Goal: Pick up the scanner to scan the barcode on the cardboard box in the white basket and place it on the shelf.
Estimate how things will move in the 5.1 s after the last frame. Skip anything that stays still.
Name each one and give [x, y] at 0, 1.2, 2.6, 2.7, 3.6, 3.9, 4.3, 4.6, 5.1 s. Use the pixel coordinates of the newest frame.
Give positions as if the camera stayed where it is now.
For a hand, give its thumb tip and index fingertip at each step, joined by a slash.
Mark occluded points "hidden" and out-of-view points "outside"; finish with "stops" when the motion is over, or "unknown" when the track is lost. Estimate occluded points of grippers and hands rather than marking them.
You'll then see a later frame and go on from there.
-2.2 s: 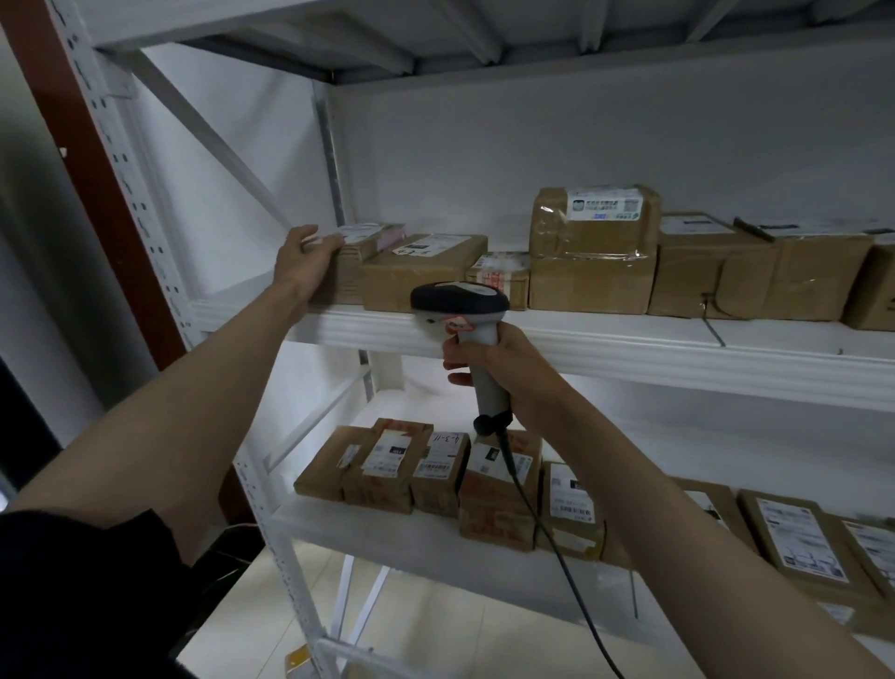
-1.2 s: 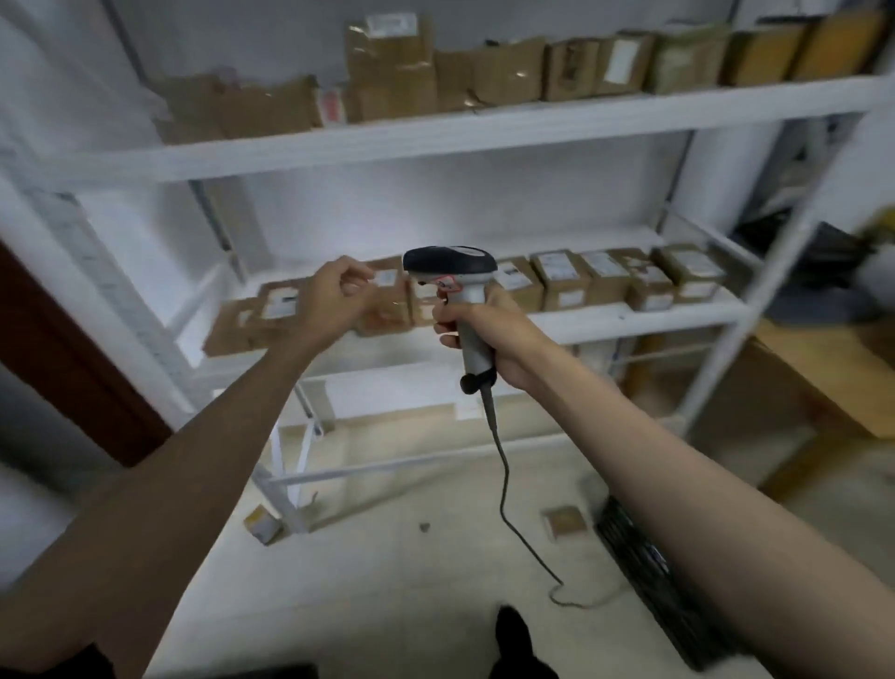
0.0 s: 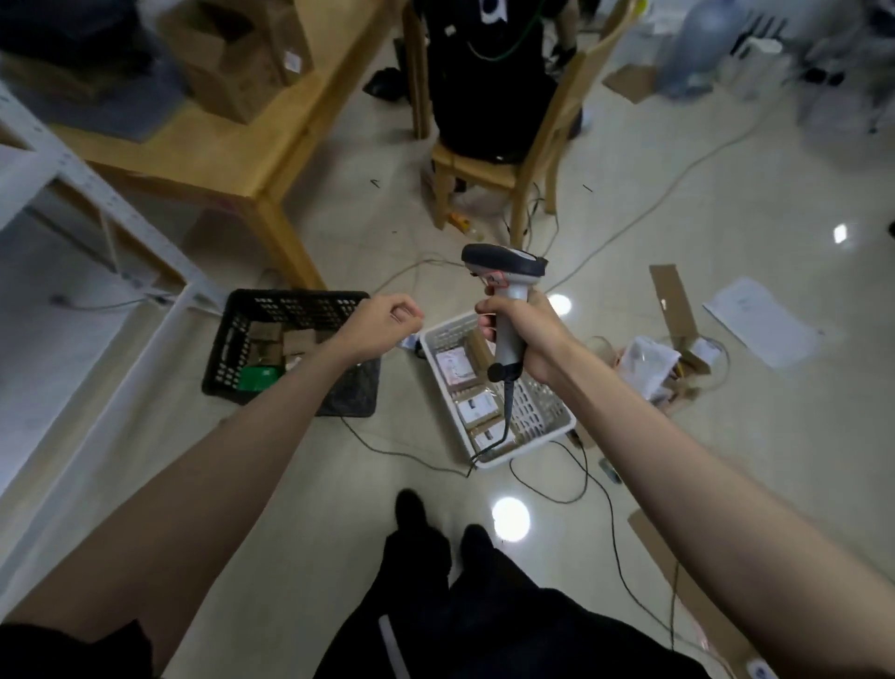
handheld barcode scanner: [509, 290] [521, 377] [504, 406] [507, 405] [551, 349] [539, 317] [459, 315] [332, 248] [1, 132]
brown cardboard box with 150 label and green YB print: [477, 407] [477, 407] [482, 401] [486, 399] [511, 346] [488, 325] [388, 344] [227, 325] outside
left hand: [416, 323]/[419, 322] [475, 388]/[476, 391] [485, 401]/[470, 393] [489, 397]/[474, 391] [498, 348]/[486, 351] [473, 341]/[454, 339] [375, 374]/[348, 368] [216, 378]/[175, 370] outside
right hand: [481, 312]/[487, 294] [504, 383]/[513, 379] [494, 406]/[493, 401] [495, 406]/[494, 401] [534, 355]/[530, 342] [522, 327]/[518, 313] [439, 337]/[428, 320] [307, 284]/[288, 262] outside

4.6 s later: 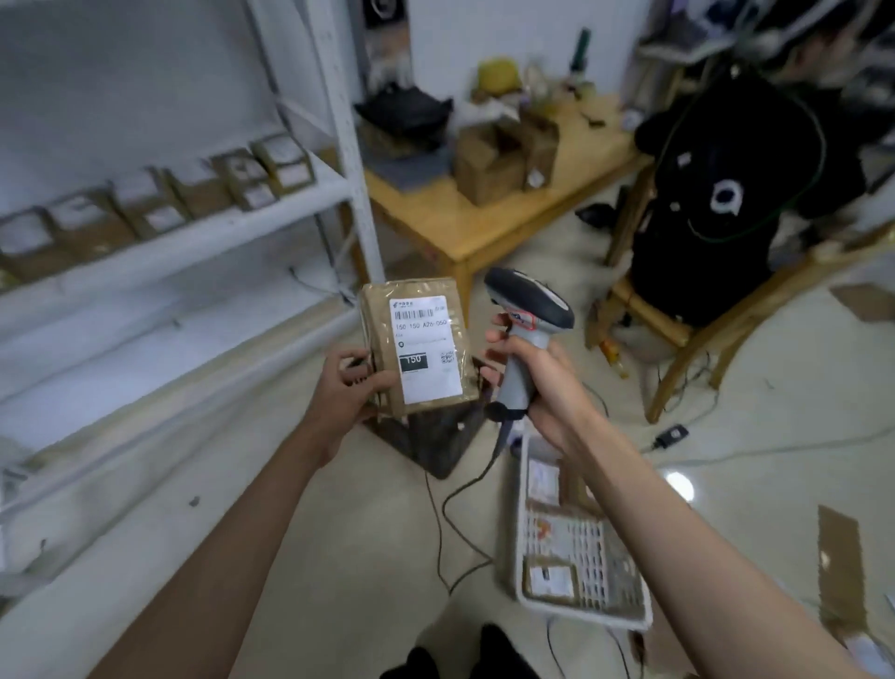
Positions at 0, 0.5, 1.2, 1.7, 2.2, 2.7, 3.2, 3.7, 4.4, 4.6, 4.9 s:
handheld barcode scanner: [526, 330] [412, 198] [376, 136] outside outside outside outside outside outside outside outside
brown cardboard box with 150 label and green YB print: [420, 346] [288, 191] [231, 120] outside outside outside outside outside outside outside hidden
left hand: [392, 377]/[369, 358] [279, 230]/[215, 189] [248, 177]/[145, 116] [105, 54]/outside outside outside outside outside outside outside outside
right hand: [494, 346]/[489, 325] [378, 228]/[372, 221] [350, 176]/[345, 175] [217, 19]/[213, 9] outside outside outside outside outside outside outside

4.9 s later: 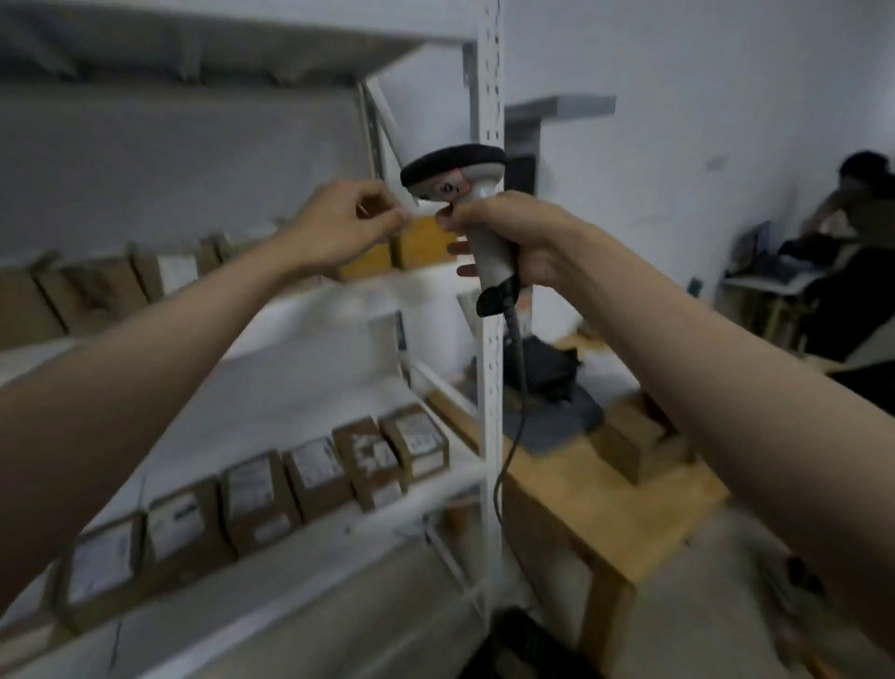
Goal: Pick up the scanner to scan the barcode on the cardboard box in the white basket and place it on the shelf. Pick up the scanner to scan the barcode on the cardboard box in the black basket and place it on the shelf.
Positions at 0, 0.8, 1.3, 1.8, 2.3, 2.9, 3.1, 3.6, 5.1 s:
handheld barcode scanner: [473, 206] [654, 622] outside outside outside outside outside [608, 573] [366, 375]
green box with white label: outside outside outside outside outside outside outside [529, 553] [228, 324]
left hand: [403, 215]/[399, 225] [576, 631]/[570, 640] outside outside outside outside [497, 677]/outside [522, 573]/[497, 574] [210, 399]/[152, 320]
right hand: [442, 234]/[441, 223] [634, 641]/[635, 630] outside outside outside outside outside [588, 589]/[577, 571] [385, 416]/[385, 390]

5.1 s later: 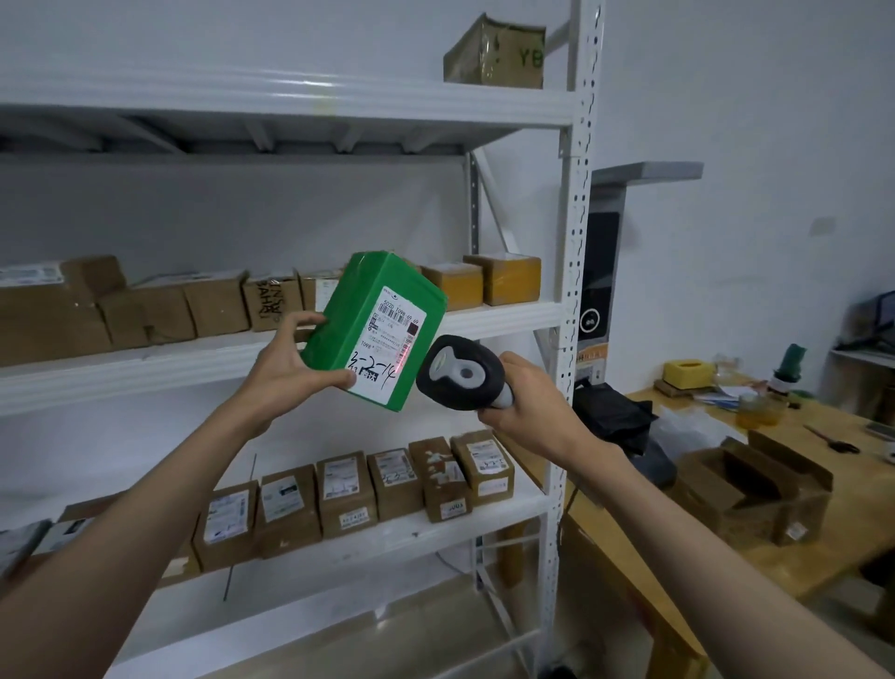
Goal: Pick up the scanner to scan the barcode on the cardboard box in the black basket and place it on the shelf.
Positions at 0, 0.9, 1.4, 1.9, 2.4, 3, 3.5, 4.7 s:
handheld barcode scanner: [467, 377] [513, 43] [500, 11] [502, 49] [508, 74] [523, 247] [584, 467] outside
green box with white label: [375, 329] outside [433, 25] [440, 50] [448, 50] hidden hidden hidden
left hand: [356, 381]/[327, 321] outside/[373, 0] outside/[388, 11] [427, 65]/[392, 44] [418, 63]/[403, 43] [438, 247]/[436, 253] [516, 428]/[509, 439] outside
right hand: [478, 409]/[480, 390] [482, 70]/[489, 55] [479, 30]/[489, 23] [481, 65]/[488, 60] [486, 94]/[489, 85] [501, 268]/[497, 260] [570, 481]/[570, 478] outside

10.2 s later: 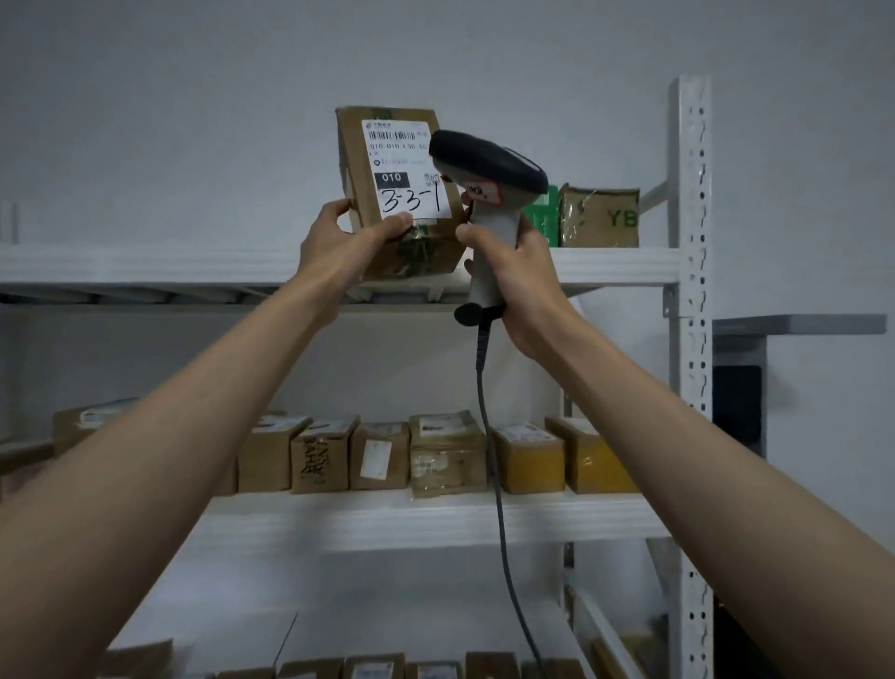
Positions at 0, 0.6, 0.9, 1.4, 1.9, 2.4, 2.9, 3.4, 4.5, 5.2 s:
handheld barcode scanner: [491, 203] [489, 199] [493, 221] [495, 232] [602, 438] outside outside outside outside outside
brown cardboard box marked 3-3-1: [400, 192] [430, 211] [440, 223] [440, 225] hidden hidden hidden hidden hidden hidden
left hand: [409, 211]/[358, 198] [447, 213]/[406, 218] [451, 235]/[397, 217] [431, 216]/[391, 204] [504, 430]/[502, 424] outside outside outside outside outside
right hand: [457, 229]/[469, 214] [467, 216]/[471, 215] [474, 238]/[476, 239] [477, 252]/[482, 249] [572, 462]/[570, 445] outside outside outside outside outside

